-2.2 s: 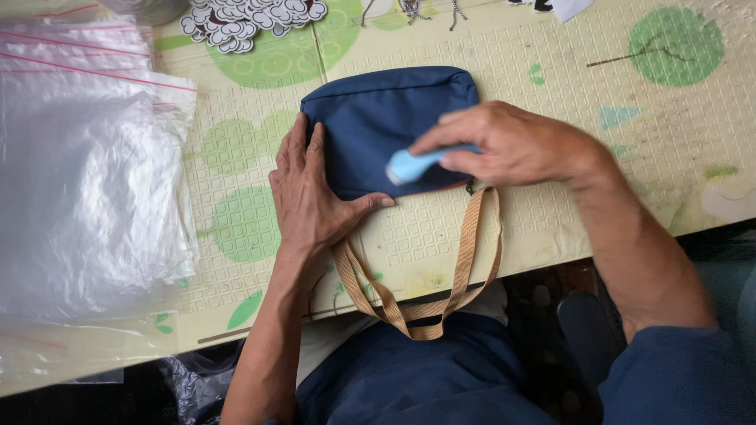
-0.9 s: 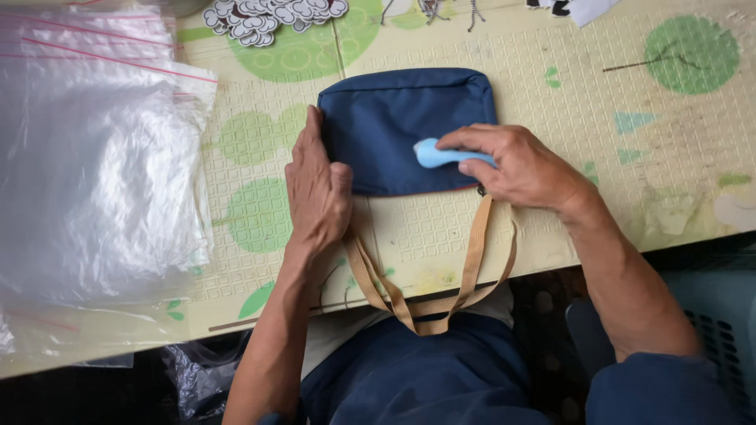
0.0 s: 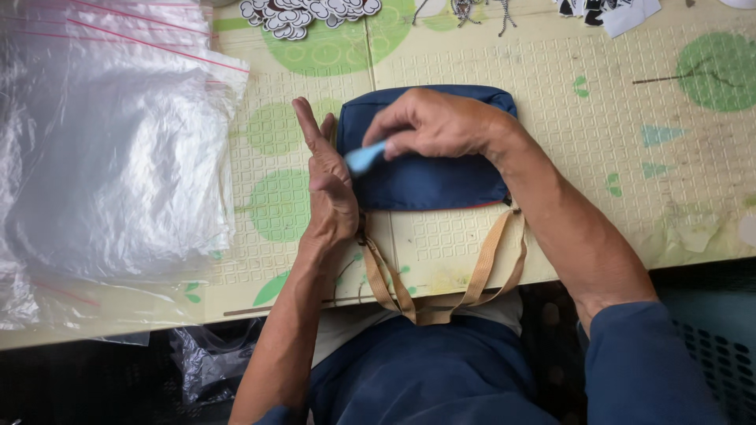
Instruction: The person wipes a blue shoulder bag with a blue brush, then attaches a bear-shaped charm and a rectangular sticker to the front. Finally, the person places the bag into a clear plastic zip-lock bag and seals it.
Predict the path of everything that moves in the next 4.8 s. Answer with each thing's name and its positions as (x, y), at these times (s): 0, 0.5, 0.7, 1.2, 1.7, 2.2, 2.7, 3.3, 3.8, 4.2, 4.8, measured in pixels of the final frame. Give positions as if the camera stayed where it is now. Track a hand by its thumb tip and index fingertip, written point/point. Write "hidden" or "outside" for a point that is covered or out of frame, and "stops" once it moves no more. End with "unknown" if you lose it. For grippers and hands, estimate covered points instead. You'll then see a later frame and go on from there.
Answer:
navy blue shoulder bag with tan strap: (428, 151) (426, 157) (428, 157) (427, 152) (429, 136) stops
light blue brush: (378, 152) (402, 155) (384, 132) (519, 130) (558, 199) (562, 162) (534, 195) (518, 226) (572, 182) (548, 179) (578, 175)
left hand: (316, 192)/(294, 102) (359, 142)/(297, 101) (355, 152)/(318, 99) (355, 147)/(358, 127) (359, 133)/(357, 110) (507, 153)/(512, 148) (501, 147)/(515, 141) (513, 151)/(521, 148) (529, 147)/(509, 168) (530, 144)/(500, 169) (529, 149)/(513, 173)
right hand: (387, 148)/(362, 150) (414, 156)/(393, 152) (388, 136)/(369, 125) (531, 141)/(516, 127) (569, 209)/(545, 190) (569, 178)/(558, 158) (532, 202)/(522, 188) (520, 236)/(510, 209) (579, 195)/(571, 176) (563, 187)/(546, 176) (591, 184)/(580, 170)

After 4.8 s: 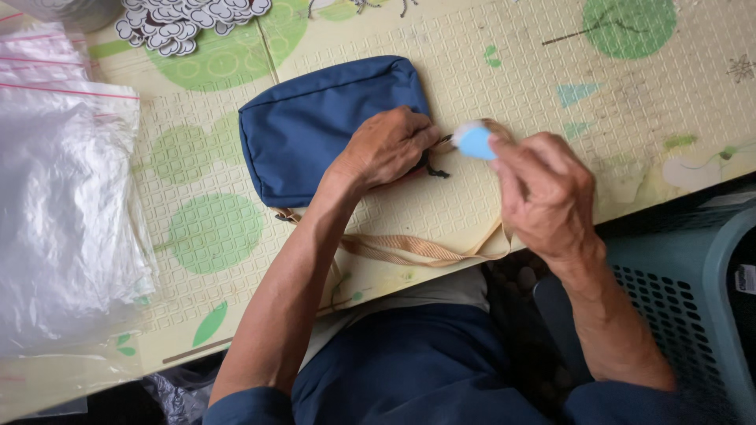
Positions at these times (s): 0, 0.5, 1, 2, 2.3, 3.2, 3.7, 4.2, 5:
navy blue shoulder bag with tan strap: (332, 131) (331, 130) (333, 132) (335, 135) (332, 138) (328, 141) (322, 145) (316, 149) (351, 127)
light blue brush: (488, 150) (498, 150) (429, 205) (314, 223) (284, 211) (309, 314) (319, 204) (349, 157) (342, 164)
left hand: (439, 130)/(431, 157) (434, 130)/(428, 151) (424, 128)/(433, 139) (280, 178)/(280, 170) (276, 175)/(280, 169) (287, 198)/(275, 167) (279, 190)/(269, 168) (232, 190)/(252, 173) (325, 140)/(327, 153)
right hand: (502, 157)/(489, 145) (502, 158)/(498, 133) (426, 202)/(417, 194) (315, 229)/(297, 220) (288, 215)/(272, 208) (305, 307)/(294, 313) (326, 216)/(311, 197) (350, 162)/(341, 154) (344, 164)/(329, 160)

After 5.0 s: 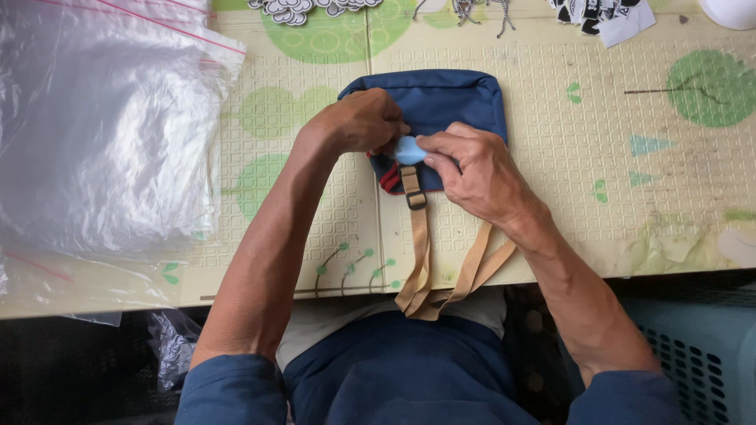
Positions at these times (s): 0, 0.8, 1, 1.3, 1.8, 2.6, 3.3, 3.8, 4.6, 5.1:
navy blue shoulder bag with tan strap: (431, 124) (429, 130) (430, 129) (427, 130) (428, 129) (416, 133) (418, 133) (423, 142) stops
light blue brush: (423, 153) (425, 208) (434, 228) (434, 210) (411, 215) (437, 116) (507, 99) (514, 132) (368, 108) (511, 242)
left hand: (403, 131)/(401, 143) (408, 136)/(393, 152) (408, 137)/(393, 151) (406, 137)/(395, 152) (405, 135)/(400, 147) (355, 172)/(347, 150) (358, 170)/(339, 160) (380, 177)/(345, 154) (387, 145)/(342, 60) (412, 163)/(361, 84)
right hand: (425, 154)/(412, 147) (430, 206)/(418, 200) (439, 223)/(426, 215) (435, 210)/(421, 196) (412, 212)/(401, 209) (439, 132)/(426, 110) (513, 108)/(506, 86) (516, 143)/(507, 131) (369, 115)/(360, 105) (527, 237)/(499, 245)

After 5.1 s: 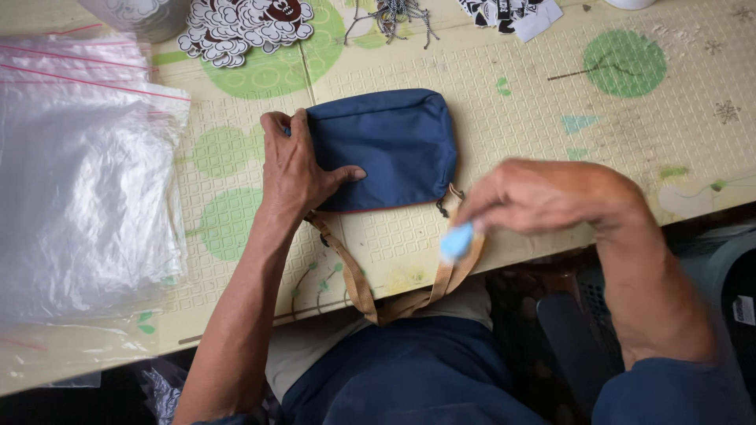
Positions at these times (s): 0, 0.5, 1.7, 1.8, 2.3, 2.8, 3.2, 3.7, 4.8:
navy blue shoulder bag with tan strap: (373, 151) (368, 154) (360, 160) (359, 161) (359, 157) (361, 160) (363, 158) (361, 158) (356, 158)
light blue brush: (464, 234) (503, 143) (364, 120) (322, 117) (277, 159) (367, 92) (457, 130) (438, 142) (330, 188)
left hand: (366, 176)/(304, 111) (487, 159)/(439, 140) (317, 202)/(266, 167) (323, 210)/(265, 173) (320, 208)/(254, 188) (323, 204)/(300, 183) (323, 206)/(300, 182) (325, 209)/(301, 182) (331, 217)/(288, 178)
right hand: (477, 226)/(456, 239) (494, 150)/(488, 139) (358, 127)/(370, 121) (335, 119)/(332, 118) (285, 151)/(291, 156) (377, 93)/(377, 93) (468, 128)/(459, 127) (445, 153)/(437, 144) (344, 177)/(330, 180)

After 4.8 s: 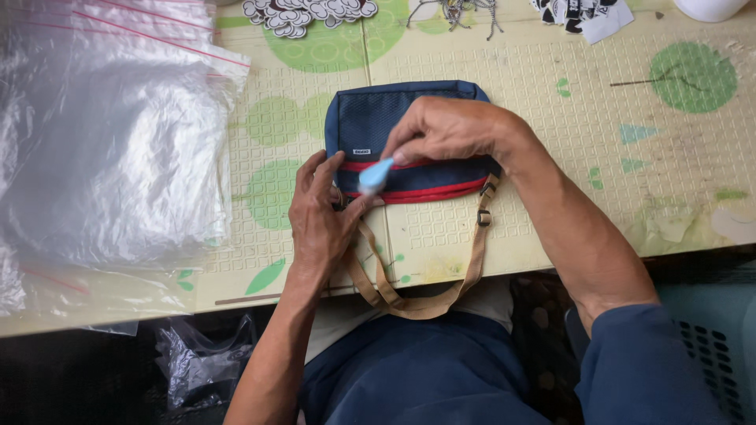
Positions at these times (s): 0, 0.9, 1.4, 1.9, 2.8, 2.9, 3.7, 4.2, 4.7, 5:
light blue brush: (383, 169) (444, 113) (480, 140) (371, 155) (355, 180) (389, 184) (400, 195) (503, 185) (478, 191) (371, 197)
left hand: (379, 199)/(341, 155) (380, 197)/(341, 157) (380, 196)/(340, 157) (381, 197)/(336, 154) (382, 203)/(333, 154) (381, 204)/(331, 155) (365, 173)/(366, 181) (372, 183)/(364, 189) (372, 172)/(371, 179) (364, 146)/(363, 175)
right hand: (399, 159)/(383, 162) (456, 115)/(443, 111) (495, 138)/(480, 137) (377, 156)/(369, 156) (358, 179)/(352, 178) (401, 187)/(400, 189) (413, 208)/(390, 192) (513, 205)/(497, 188) (481, 204)/(469, 185) (378, 211)/(364, 199)

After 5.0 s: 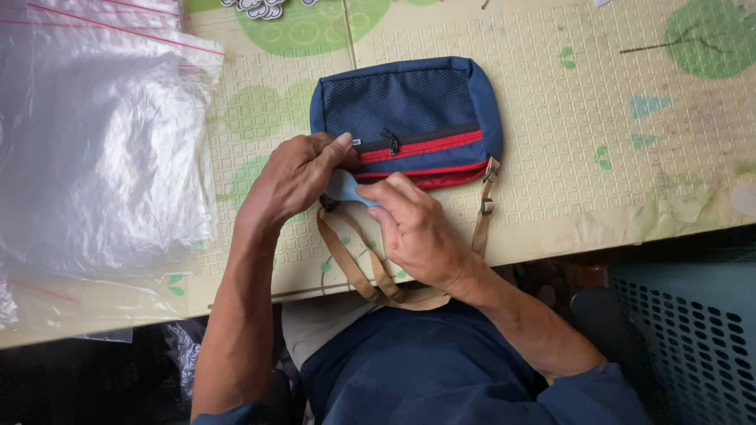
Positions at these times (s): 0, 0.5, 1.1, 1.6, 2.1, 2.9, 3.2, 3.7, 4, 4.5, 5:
light blue brush: (357, 194) (518, 161) (602, 123) (603, 138) stops
left hand: (351, 136)/(352, 166) (353, 144)/(357, 168) (355, 177)/(363, 172) (357, 159)/(360, 176) (332, 137)/(356, 155) (376, 186)/(369, 171) (395, 189)/(392, 187) (385, 180)/(379, 178) (388, 172)/(382, 167) (391, 177)/(391, 175) (416, 180)/(423, 178)
right hand: (368, 205)/(352, 193) (528, 182)/(524, 155) (596, 151)/(602, 130) (464, 215)/(459, 213) (338, 201)/(364, 205) (475, 221)/(471, 224) (489, 223)/(486, 234) (438, 184)/(448, 184) (430, 169)/(443, 166) (457, 124)/(451, 106) (454, 181)/(433, 160)

